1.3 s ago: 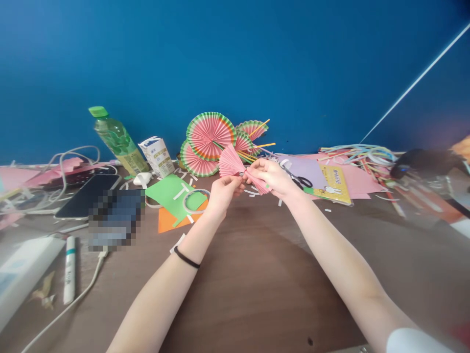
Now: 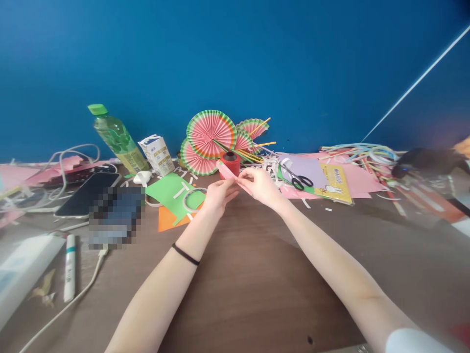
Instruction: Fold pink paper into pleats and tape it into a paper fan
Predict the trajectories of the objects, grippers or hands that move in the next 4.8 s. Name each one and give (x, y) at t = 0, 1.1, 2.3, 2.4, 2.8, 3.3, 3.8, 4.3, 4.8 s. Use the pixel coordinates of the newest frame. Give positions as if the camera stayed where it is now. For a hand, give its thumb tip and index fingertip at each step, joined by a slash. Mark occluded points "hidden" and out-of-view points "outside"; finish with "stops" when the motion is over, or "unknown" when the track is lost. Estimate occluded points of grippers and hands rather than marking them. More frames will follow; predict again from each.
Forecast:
pleated pink paper: (236, 179) (235, 194) (234, 211) stops
left hand: (234, 178)/(235, 180) (237, 190)/(236, 195) (236, 202)/(233, 209) (236, 200)/(234, 207) (239, 201)/(235, 208) (241, 200)/(237, 209) (238, 205)/(238, 210) (238, 207)/(237, 204) (239, 205)/(239, 205)
right hand: (238, 179)/(240, 184) (238, 192)/(238, 194) (232, 202)/(237, 208) (233, 203)/(237, 208) (235, 203)/(238, 208) (236, 204)/(240, 207) (237, 203)/(241, 206) (237, 199)/(246, 201) (236, 198)/(246, 201)

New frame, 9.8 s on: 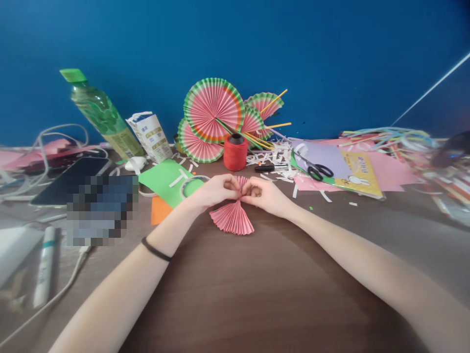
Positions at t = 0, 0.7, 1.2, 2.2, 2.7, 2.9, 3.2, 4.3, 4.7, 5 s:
left hand: (241, 198)/(238, 191) (239, 196)/(240, 193) (239, 193)/(241, 190) (237, 192)/(239, 189) (234, 191)/(237, 190) (232, 192)/(238, 190) (230, 191)/(244, 193) (230, 191)/(240, 190) (231, 190)/(239, 191) (233, 188)/(238, 190)
right hand: (241, 200)/(245, 196) (242, 198)/(246, 198) (248, 193)/(245, 191) (247, 193)/(249, 195) (251, 194)/(251, 197) (251, 194)/(252, 198) (251, 193)/(252, 196) (245, 192)/(248, 196) stops

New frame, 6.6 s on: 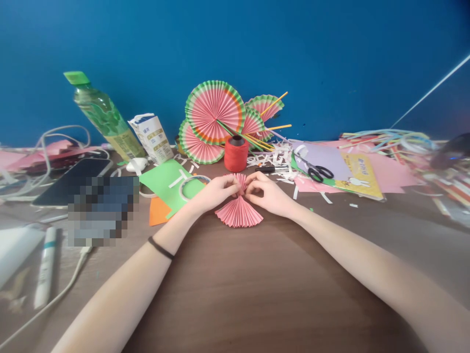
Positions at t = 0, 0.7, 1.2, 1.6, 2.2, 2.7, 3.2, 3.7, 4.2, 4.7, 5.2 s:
left hand: (241, 188)/(240, 194) (240, 192)/(240, 190) (240, 191)/(234, 183) (241, 191)/(234, 183) (241, 192)/(235, 184) (242, 193)/(239, 188) (242, 192)/(236, 186) (242, 194)/(237, 186) (246, 198)/(241, 187) stops

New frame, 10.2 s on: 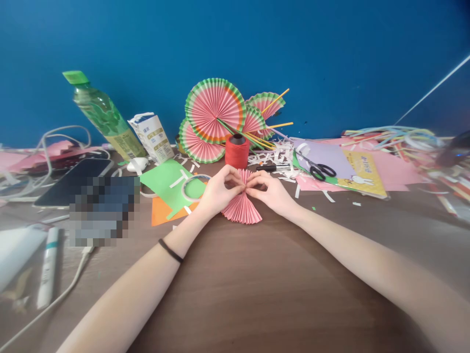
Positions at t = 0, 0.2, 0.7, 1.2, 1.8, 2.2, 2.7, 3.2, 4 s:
left hand: (244, 188)/(238, 181) (244, 188)/(238, 181) (241, 187)/(238, 180) (236, 188)/(239, 181) (232, 190)/(239, 184) (234, 189)/(240, 186) (242, 189)/(243, 190) (239, 189)/(243, 187) (248, 189)/(245, 185)
right hand: (246, 190)/(247, 191) (247, 190)/(248, 192) (250, 190)/(252, 192) (255, 192)/(260, 193) (256, 193)/(261, 195) (257, 190)/(259, 192) (248, 188)/(257, 195) (252, 190)/(259, 196) (246, 186)/(252, 192)

